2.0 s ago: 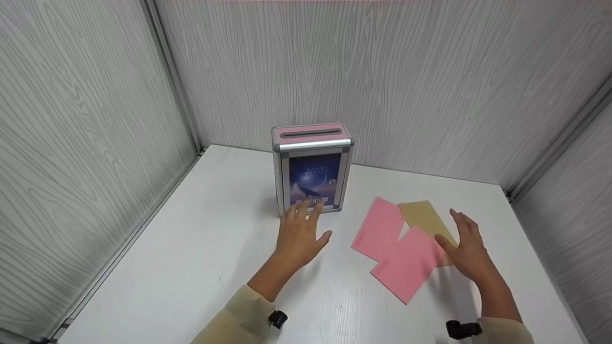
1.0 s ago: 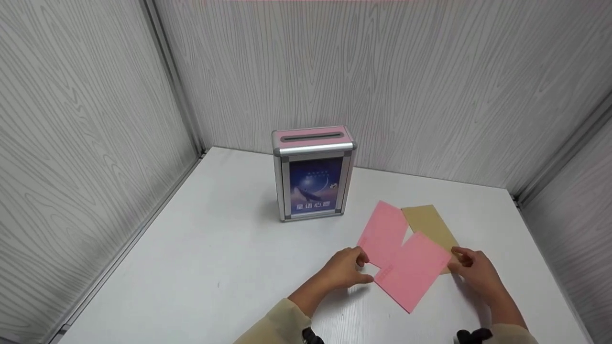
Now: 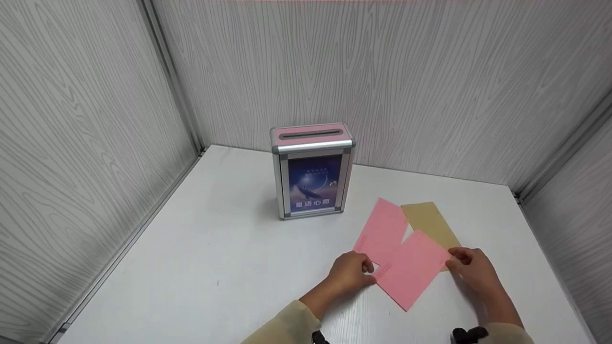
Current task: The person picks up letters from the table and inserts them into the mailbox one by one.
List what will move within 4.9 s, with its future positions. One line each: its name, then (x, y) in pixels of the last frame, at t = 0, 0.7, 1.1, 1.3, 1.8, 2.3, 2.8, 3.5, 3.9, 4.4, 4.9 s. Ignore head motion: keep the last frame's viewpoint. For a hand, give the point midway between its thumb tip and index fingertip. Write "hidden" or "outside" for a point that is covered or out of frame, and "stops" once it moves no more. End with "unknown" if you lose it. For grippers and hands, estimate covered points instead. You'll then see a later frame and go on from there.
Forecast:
pink envelope: (412, 269) (414, 269) (415, 268) (416, 268) (418, 263) (418, 255) (414, 251) (398, 250) (384, 253) (372, 250) (361, 241)
left hand: (369, 272) (370, 272) (369, 273) (367, 276) (369, 274) (368, 269) (364, 267) (365, 247) (364, 223) (357, 205) (338, 201)
right hand: (445, 252) (447, 249) (447, 246) (445, 247) (450, 236) (453, 226) (449, 222) (431, 213) (409, 210) (398, 208) (385, 214)

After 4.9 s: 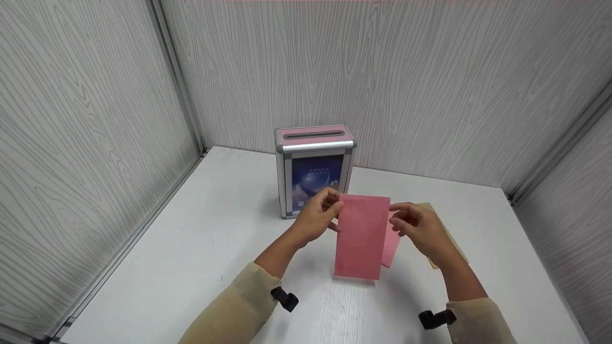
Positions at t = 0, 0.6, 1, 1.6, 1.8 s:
pink envelope: (361, 237) (354, 236) (353, 226) (351, 207) (350, 194)
left hand: (340, 198) (334, 198) (330, 190) (327, 177) (326, 169)
right hand: (385, 212) (375, 208) (373, 201) (372, 188) (372, 179)

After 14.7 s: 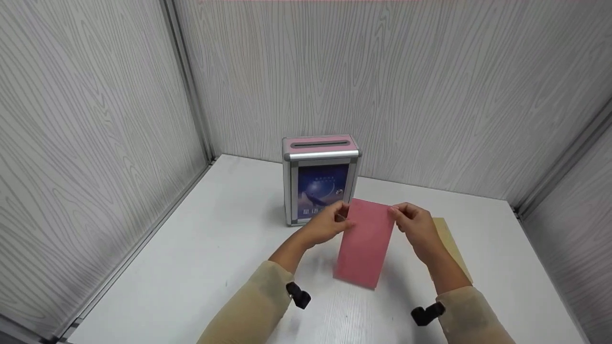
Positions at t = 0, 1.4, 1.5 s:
pink envelope: (364, 243) (352, 221) (352, 218)
left hand: (352, 213) (333, 191) (333, 191)
right hand: (385, 206) (371, 202) (372, 200)

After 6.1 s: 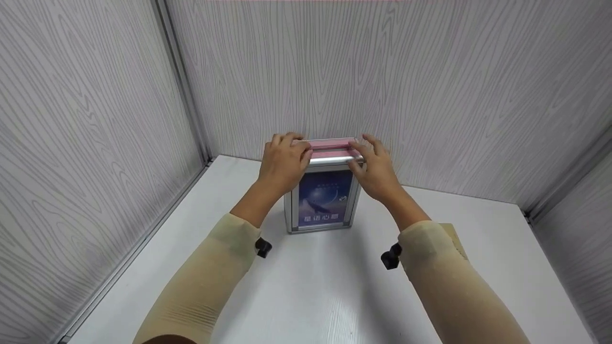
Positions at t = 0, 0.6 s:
right hand: (345, 147) (355, 157)

